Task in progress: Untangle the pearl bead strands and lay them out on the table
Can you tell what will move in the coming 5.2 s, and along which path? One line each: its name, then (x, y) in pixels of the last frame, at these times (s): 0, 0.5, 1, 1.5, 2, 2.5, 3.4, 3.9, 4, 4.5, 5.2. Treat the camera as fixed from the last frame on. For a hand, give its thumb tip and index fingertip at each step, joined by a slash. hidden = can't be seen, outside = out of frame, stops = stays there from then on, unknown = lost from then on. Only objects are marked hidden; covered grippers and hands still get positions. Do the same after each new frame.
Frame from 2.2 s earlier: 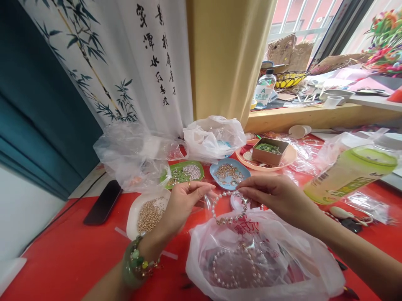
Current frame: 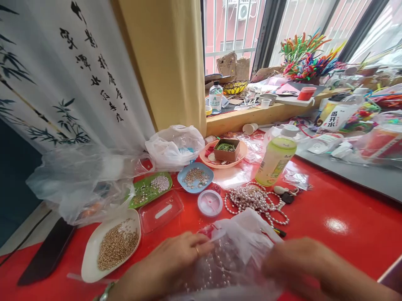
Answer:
large white plastic bag with red print: (232, 259) (234, 252) (232, 246) (232, 242) (219, 243) stops
tangled bunch of pearl strands: (252, 201) (241, 199) (221, 168) (212, 193) (205, 192) (203, 196) stops
small clear plastic pouch: hidden hidden hidden hidden hidden (191, 178) (193, 187) (194, 187) (194, 187) (195, 187) (175, 185)
left hand: (191, 272)/(220, 247) (224, 281)/(234, 264) (229, 277)/(233, 265) (229, 281)/(233, 268) (195, 184)/(194, 171) (187, 169)/(189, 172) (184, 178)/(188, 185) (184, 179)/(186, 186) (184, 178)/(186, 186) (186, 181)/(187, 187) (174, 180)/(175, 181)
right hand: (268, 272)/(257, 276) (246, 204)/(234, 190) (226, 174)/(216, 162) (215, 181)/(212, 183) (210, 158)/(207, 157) (199, 178)/(197, 174) (200, 183)/(202, 188) (202, 183)/(207, 186) (202, 184)/(207, 186) (205, 181)/(211, 183) (176, 184)/(176, 185)

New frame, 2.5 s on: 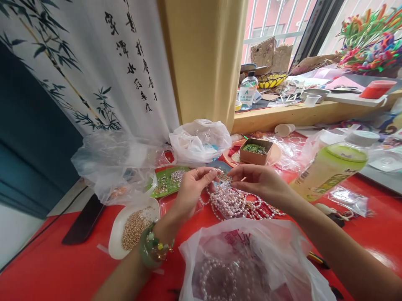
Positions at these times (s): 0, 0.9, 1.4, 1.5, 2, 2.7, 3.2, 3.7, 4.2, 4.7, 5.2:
tangled bunch of pearl strands: (237, 203) (237, 203) (237, 203) (237, 203) (237, 203) (237, 203) (243, 205) (245, 205) (228, 205) stops
single pearl strand: hidden hidden hidden hidden hidden hidden hidden hidden hidden (247, 178) (248, 199)
small clear plastic pouch: (220, 181) (225, 193) (225, 193) (225, 193) (226, 193) (202, 186) (206, 186) (209, 186) (211, 187) (204, 197) (211, 204)
left hand: (218, 171)/(218, 174) (215, 181)/(218, 189) (214, 182)/(215, 189) (214, 181)/(215, 189) (216, 184)/(215, 191) (202, 181)/(202, 182) (229, 221)/(237, 199) (231, 219)/(236, 211) (202, 174)/(216, 183) (208, 185)/(208, 187) (195, 178)/(225, 186)
right hand: (230, 183)/(227, 177) (233, 190)/(234, 195) (235, 190)/(240, 193) (235, 191)/(240, 194) (240, 189)/(246, 191) (205, 186)/(203, 185) (245, 163)/(247, 169) (255, 188)/(260, 193) (229, 182)/(220, 176) (233, 169)/(229, 163) (232, 201)/(224, 210)

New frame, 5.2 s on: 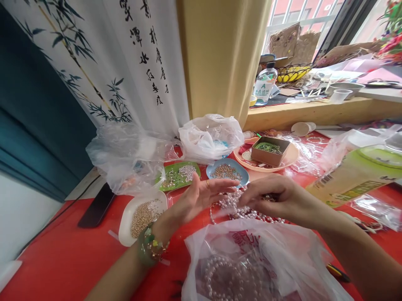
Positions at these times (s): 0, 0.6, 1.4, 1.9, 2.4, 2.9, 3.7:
single pearl strand: (264, 201) (249, 219) (237, 191) (231, 199) (235, 198) (232, 207) (231, 210)
small clear plastic pouch: (223, 203) (238, 234) (231, 214) (232, 214) (233, 206) (232, 210) (231, 212)
left hand: (207, 175)/(238, 185) (236, 244)/(241, 241) (241, 216)/(241, 217) (245, 221)/(244, 220) (243, 213)/(243, 201) (233, 195)/(244, 194) (230, 195)/(237, 190)
right hand: (246, 202)/(236, 211) (241, 217)/(230, 223) (246, 175)/(243, 183) (240, 189)/(233, 188) (251, 183)/(245, 189) (245, 189)/(234, 187) (245, 185)/(236, 179)

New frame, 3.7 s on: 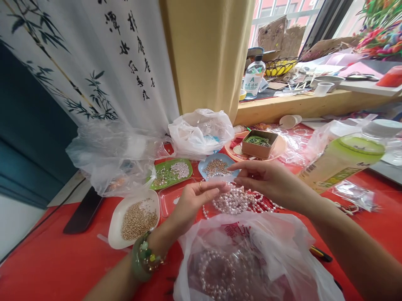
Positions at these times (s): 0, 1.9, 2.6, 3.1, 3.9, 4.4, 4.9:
single pearl strand: (221, 203) (222, 207) (220, 205) (220, 203) (214, 194) (226, 196) (230, 198)
small clear plastic pouch: (221, 205) (221, 207) (219, 206) (219, 204) (213, 194) (226, 197) (229, 199)
left hand: (220, 189)/(227, 183) (217, 191)/(227, 189) (214, 186)/(223, 184) (213, 185)/(221, 183) (203, 176)/(211, 173) (212, 183)/(216, 180) (213, 187)/(214, 181)
right hand: (234, 178)/(226, 173) (208, 121)/(208, 118) (219, 130)/(222, 126) (223, 124)/(231, 133) (228, 131)/(222, 149) (239, 182)/(237, 187) (246, 182)/(243, 181)

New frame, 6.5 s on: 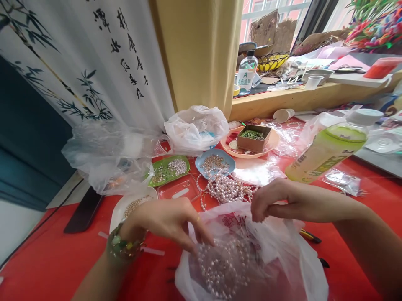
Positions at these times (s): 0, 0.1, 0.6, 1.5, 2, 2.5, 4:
large white plastic bag with red print: (250, 253) (252, 257) (240, 222) (240, 222) (240, 222) (240, 222) (255, 242)
left hand: (196, 252)/(217, 247) (199, 249)/(217, 243) (194, 147)/(208, 143) (180, 145)/(184, 153) (179, 143)/(188, 146) (179, 143)/(188, 147) (236, 229)/(246, 217)
right hand: (259, 207)/(256, 221) (258, 201)/(252, 211) (226, 133)/(218, 134) (187, 139)/(185, 136) (198, 119)/(195, 117) (192, 135)/(191, 129) unknown

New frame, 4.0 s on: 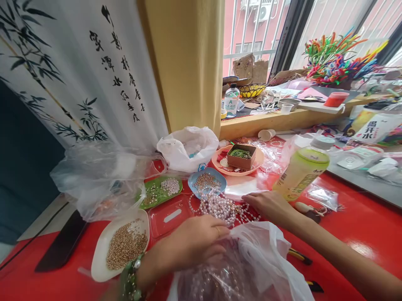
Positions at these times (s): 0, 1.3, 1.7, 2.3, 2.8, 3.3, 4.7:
large white plastic bag with red print: (244, 265) (217, 249) stops
single pearl strand: hidden hidden hidden (221, 199) (220, 186) (236, 184) (216, 177)
small clear plastic pouch: hidden (190, 183) (197, 182) (191, 202) (196, 209) (185, 207) (196, 213)
left hand: (227, 252)/(236, 239) (192, 195)/(192, 194) (195, 196)/(200, 183) (193, 191)/(196, 193) (201, 200)/(203, 203) (191, 190)/(193, 192) (202, 203)/(204, 206)

